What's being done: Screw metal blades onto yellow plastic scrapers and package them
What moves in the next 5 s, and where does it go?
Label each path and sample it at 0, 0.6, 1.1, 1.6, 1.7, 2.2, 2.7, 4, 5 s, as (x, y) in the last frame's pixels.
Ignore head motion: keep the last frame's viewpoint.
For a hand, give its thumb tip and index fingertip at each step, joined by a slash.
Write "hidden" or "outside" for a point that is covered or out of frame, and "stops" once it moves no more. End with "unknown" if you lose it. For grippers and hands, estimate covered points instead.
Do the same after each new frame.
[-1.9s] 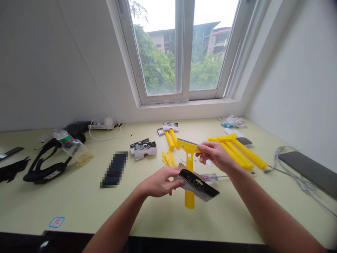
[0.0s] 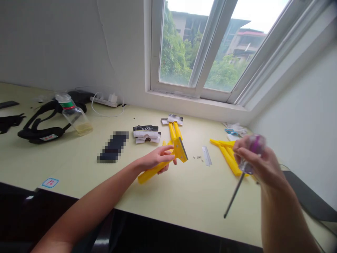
yellow plastic scraper: (162, 164) (165, 171) stops
screwdriver with clear purple handle: (246, 169) (221, 154) (219, 153) (220, 154) (220, 156) (206, 141) (205, 141) hidden (208, 143)
metal scraper blade: (184, 148) (185, 177) (186, 178) stops
left hand: (176, 158)/(181, 153) (175, 176)/(180, 176) (175, 176)/(181, 177) (175, 176)/(181, 176) stops
right hand: (236, 152)/(241, 154) (227, 143)/(229, 144) (222, 141)/(225, 144) (223, 143)/(227, 147) (220, 146)/(226, 147) (204, 130)/(208, 124) (209, 138)/(209, 134) unknown

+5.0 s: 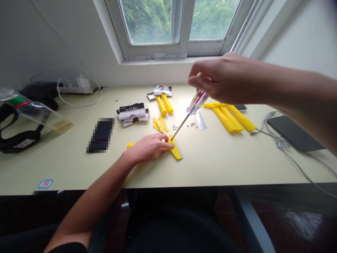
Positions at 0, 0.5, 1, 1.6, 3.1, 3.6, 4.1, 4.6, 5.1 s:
screwdriver with clear purple handle: (195, 105) (192, 104) (202, 99) (215, 100) (227, 103) (205, 122) (205, 136) (197, 124) (199, 115)
left hand: (166, 149)/(175, 148) (166, 149)/(175, 147) (166, 149)/(175, 148) (166, 149)/(175, 148) (178, 137)/(179, 136) (173, 151)/(175, 150) stops
right hand: (193, 88)/(192, 86) (189, 93)/(187, 85) (206, 89)/(203, 77) (220, 87)/(220, 81) (238, 82)/(239, 79) (220, 104)/(222, 100) (221, 116)/(216, 111) (200, 105)/(208, 96) (207, 107)/(200, 95)

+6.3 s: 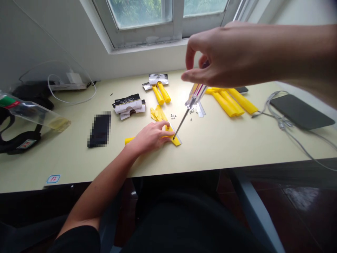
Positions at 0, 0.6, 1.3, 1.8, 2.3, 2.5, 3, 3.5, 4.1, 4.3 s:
screwdriver with clear purple handle: (193, 99) (187, 100) (189, 100) (195, 99) (191, 101) (195, 101) (198, 93) (219, 122) (217, 149) (214, 149)
left hand: (171, 139)/(175, 136) (170, 139)/(174, 137) (170, 139)/(174, 136) (171, 138)/(175, 137) (170, 139)/(175, 137) (171, 138)/(175, 137) (170, 139)/(174, 137) (168, 137)/(176, 136) (164, 132)/(168, 129) (164, 131)/(168, 129)
right hand: (181, 80)/(191, 73) (183, 76)/(184, 70) (182, 67)/(192, 82) (190, 79)/(188, 67) (187, 89)/(176, 68) (186, 82)/(193, 64) (196, 77)/(192, 67) (198, 99)/(189, 98) (174, 133)/(176, 134) (173, 135)/(176, 136)

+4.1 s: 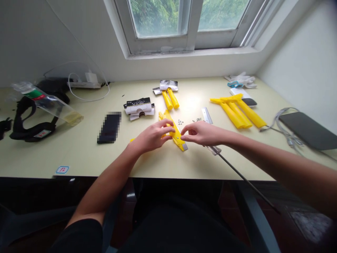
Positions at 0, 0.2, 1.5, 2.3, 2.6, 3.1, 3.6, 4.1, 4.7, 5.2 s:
yellow plastic scraper: (159, 138) (158, 137) (158, 138) (157, 138) (157, 137) (158, 137) (157, 137) (159, 135) (219, 131) (231, 122)
screwdriver with clear purple handle: (224, 159) (220, 159) (219, 152) hidden hidden hidden hidden (230, 130) (265, 126) (267, 122)
metal scraper blade: (184, 145) (181, 146) (176, 144) stops
left hand: (171, 136)/(176, 134) (172, 136)/(176, 134) (173, 135)/(175, 136) (171, 134)/(172, 134) (171, 134)/(173, 134) (171, 136)/(173, 135) (171, 135)/(173, 135) (171, 134)/(174, 132) (170, 127)/(173, 125) (178, 143)/(180, 133)
right hand: (181, 138)/(183, 139) (180, 140)/(182, 142) (180, 139)/(182, 142) (175, 134)/(178, 132) (177, 134)/(180, 135) (196, 123)/(199, 124) (208, 120)/(206, 120) (193, 119)/(201, 124) (243, 113)/(255, 117) unknown

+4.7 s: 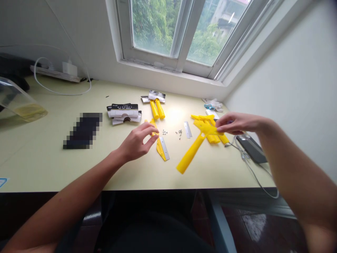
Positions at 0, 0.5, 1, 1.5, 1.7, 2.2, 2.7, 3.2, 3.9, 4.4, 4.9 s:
yellow plastic scraper: (197, 144) (207, 138) (215, 133) stops
screwdriver with clear purple handle: (230, 143) (231, 140) (232, 137) (204, 139) (204, 137) (211, 143) (229, 148) (244, 148) (238, 147) (221, 153) (223, 153)
metal scraper blade: (165, 148) (165, 148) (165, 148) (163, 149) (164, 149) (172, 152) (185, 151) (198, 142) (191, 130) stops
small yellow clamp plate: (160, 150) (161, 150) (160, 149) (159, 150) (160, 150) (161, 150) (161, 150) (162, 151) (161, 151) (153, 129) (153, 127)
left hand: (158, 137)/(160, 135) (162, 152)/(165, 143) (163, 157)/(162, 137) (162, 158)/(161, 138) (163, 158)/(161, 138) (163, 158)/(161, 139) (163, 160)/(164, 140) (165, 162)/(166, 140) (166, 161)/(165, 136) (157, 136)/(155, 120) (154, 166)/(162, 151)

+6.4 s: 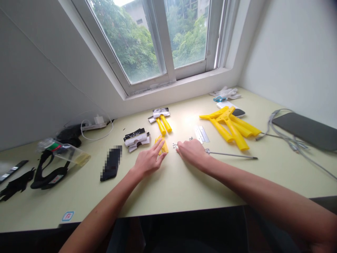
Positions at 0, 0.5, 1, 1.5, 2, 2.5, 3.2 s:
screwdriver with clear purple handle: (217, 153) (222, 162) (224, 169) stops
yellow plastic scraper: (166, 123) (165, 123) (166, 121) (166, 125) (170, 137) (170, 148) (197, 114)
black and white packaging card: (161, 112) (161, 112) (163, 113) (168, 106) (173, 137) (177, 149) (172, 154)
left hand: (165, 153)/(164, 141) (169, 121)/(164, 119) (171, 125)/(169, 120) (168, 135)/(163, 130) (168, 155)/(163, 153) (160, 147)/(160, 137) (158, 152)/(158, 139)
right hand: (178, 149)/(183, 149) (186, 154)/(189, 156) (182, 147)/(186, 149) (184, 123)/(185, 123) (177, 129)/(176, 129) (177, 135)/(175, 134) (209, 106)/(208, 108)

